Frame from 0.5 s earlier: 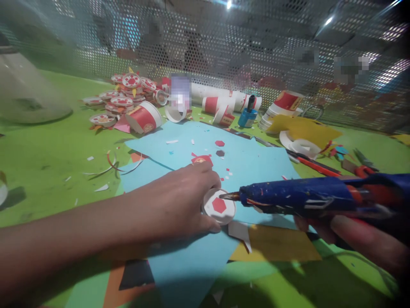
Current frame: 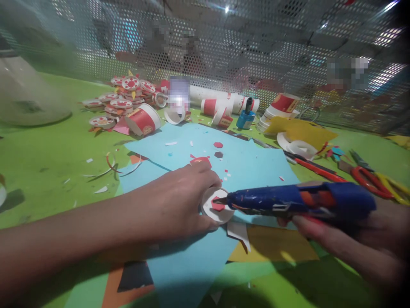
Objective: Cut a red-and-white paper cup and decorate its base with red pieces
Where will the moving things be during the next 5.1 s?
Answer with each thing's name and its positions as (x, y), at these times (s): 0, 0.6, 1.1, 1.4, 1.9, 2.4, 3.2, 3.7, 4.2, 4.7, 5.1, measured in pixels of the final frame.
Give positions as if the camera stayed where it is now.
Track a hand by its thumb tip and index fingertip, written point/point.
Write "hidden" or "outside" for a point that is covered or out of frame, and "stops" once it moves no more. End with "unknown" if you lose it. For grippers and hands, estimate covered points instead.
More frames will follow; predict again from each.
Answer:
blue hot glue gun: (301, 202) (337, 187) (302, 155) (277, 164) (274, 177) stops
round white cup base with red hexagon: (218, 205) (214, 201) (214, 213) (213, 223) (214, 219) (213, 219) (212, 220) (209, 223) stops
tiny red paper diamond: hidden hidden hidden hidden hidden hidden (234, 191) hidden hidden hidden (203, 219)
left hand: (219, 218)/(215, 201) (214, 218)/(214, 191) (211, 231)/(218, 201) (208, 240)/(217, 218) (210, 235)/(225, 212) (207, 236)/(222, 214) (209, 237)/(220, 213) (210, 240)/(214, 217) (213, 237)/(209, 219) (211, 239)/(210, 219) (209, 239)/(208, 221)
right hand: (298, 228)/(289, 208) (326, 207)/(318, 201) (303, 163)/(299, 160) (279, 171)/(275, 159) (250, 172)/(250, 179) (230, 175)/(235, 181) (240, 188)/(237, 197) (212, 220)/(213, 240) (209, 216)/(214, 238) (209, 214)/(214, 231) (211, 215)/(203, 229)

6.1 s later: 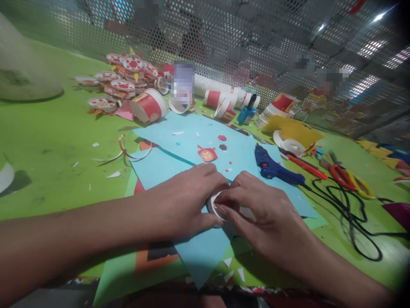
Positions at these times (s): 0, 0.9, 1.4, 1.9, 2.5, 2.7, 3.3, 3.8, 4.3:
right hand: (225, 204)/(217, 210) (234, 206)/(228, 216) (226, 202)/(223, 212) (226, 203)/(222, 212) (234, 211)/(219, 216) (234, 212)/(219, 217) (240, 215)/(220, 216) (238, 215)/(221, 218) (244, 225)/(227, 227)

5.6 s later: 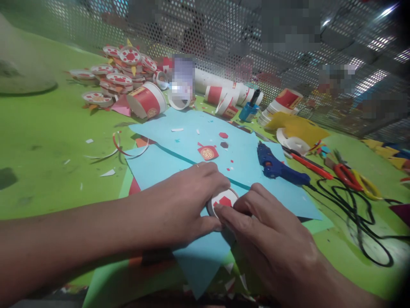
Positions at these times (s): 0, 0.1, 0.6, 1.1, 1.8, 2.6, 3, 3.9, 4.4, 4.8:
left hand: (224, 219)/(227, 199) (225, 218)/(228, 200) (224, 223)/(228, 202) (223, 217)/(227, 200) (222, 217)/(227, 201) (226, 222)/(233, 186) (229, 222)/(234, 174) (226, 222)/(233, 176) stops
right hand: (236, 222)/(216, 212) (237, 222)/(217, 213) (250, 215)/(233, 216) (234, 220)/(217, 211) (233, 221)/(218, 218) (249, 216)/(235, 223) (257, 216)/(235, 220) (244, 219)/(219, 214) (242, 218)/(216, 211) (258, 215)/(234, 203)

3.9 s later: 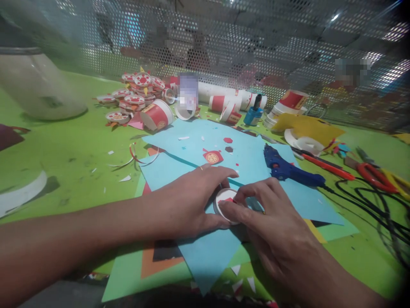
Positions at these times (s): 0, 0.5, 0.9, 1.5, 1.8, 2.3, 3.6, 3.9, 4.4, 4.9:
round white cup base with red hexagon: (227, 204) (227, 205) (230, 205) (230, 205) (229, 205) (230, 204) (223, 196) stops
tiny red paper diamond: (220, 203) (221, 203) (221, 202) (221, 202) (221, 202) (221, 200) (214, 189) (212, 190) stops
left hand: (231, 222)/(236, 178) (230, 220)/(237, 178) (232, 221)/(237, 179) (233, 226)/(234, 187) (235, 226)/(231, 196) (233, 221)/(233, 198) (226, 214)/(231, 167) (224, 216)/(231, 171) stops
right hand: (249, 219)/(224, 215) (247, 219)/(222, 212) (261, 214)/(236, 202) (266, 205)/(243, 206) (261, 209)/(242, 212) (258, 198)/(246, 189) (259, 164)/(263, 169) (237, 166)/(240, 163) (236, 167)/(239, 167) (238, 166)/(241, 167)

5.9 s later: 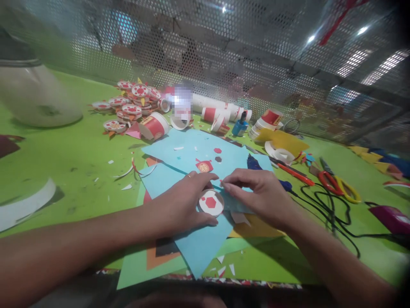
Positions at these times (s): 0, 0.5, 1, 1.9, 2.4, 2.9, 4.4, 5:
blue hot glue gun: (261, 171) (261, 171) (261, 171) (261, 171) (261, 171) (261, 171) (286, 160) (267, 196)
left hand: (216, 222)/(218, 182) (212, 217)/(218, 183) stops
right hand: (226, 184)/(221, 189) (216, 195)/(210, 203) (216, 198)/(212, 204) (221, 205)/(216, 209) (231, 199)/(223, 203) (236, 179)/(228, 180) (278, 166)/(278, 166) (266, 213)/(257, 193)

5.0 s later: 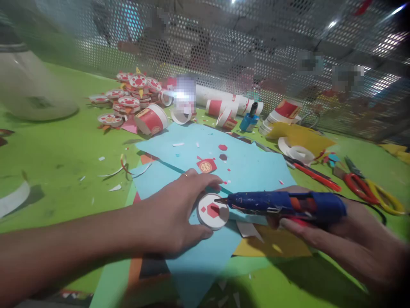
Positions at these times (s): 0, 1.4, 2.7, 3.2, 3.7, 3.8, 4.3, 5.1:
blue hot glue gun: (285, 205) (266, 206) hidden hidden (282, 166) (269, 167) (264, 170) (268, 172)
tiny red paper diamond: (204, 210) (205, 212) (204, 210) (205, 212) (204, 215) (204, 215) (206, 217) (206, 217)
left hand: (212, 230)/(222, 185) (214, 229)/(222, 187) (215, 229)/(223, 186) (215, 229)/(223, 187) (216, 235)/(220, 186) (217, 237)/(219, 186) (212, 228)/(223, 184) (213, 224)/(224, 183)
right hand: (283, 227)/(271, 200) (266, 227)/(258, 208) unknown

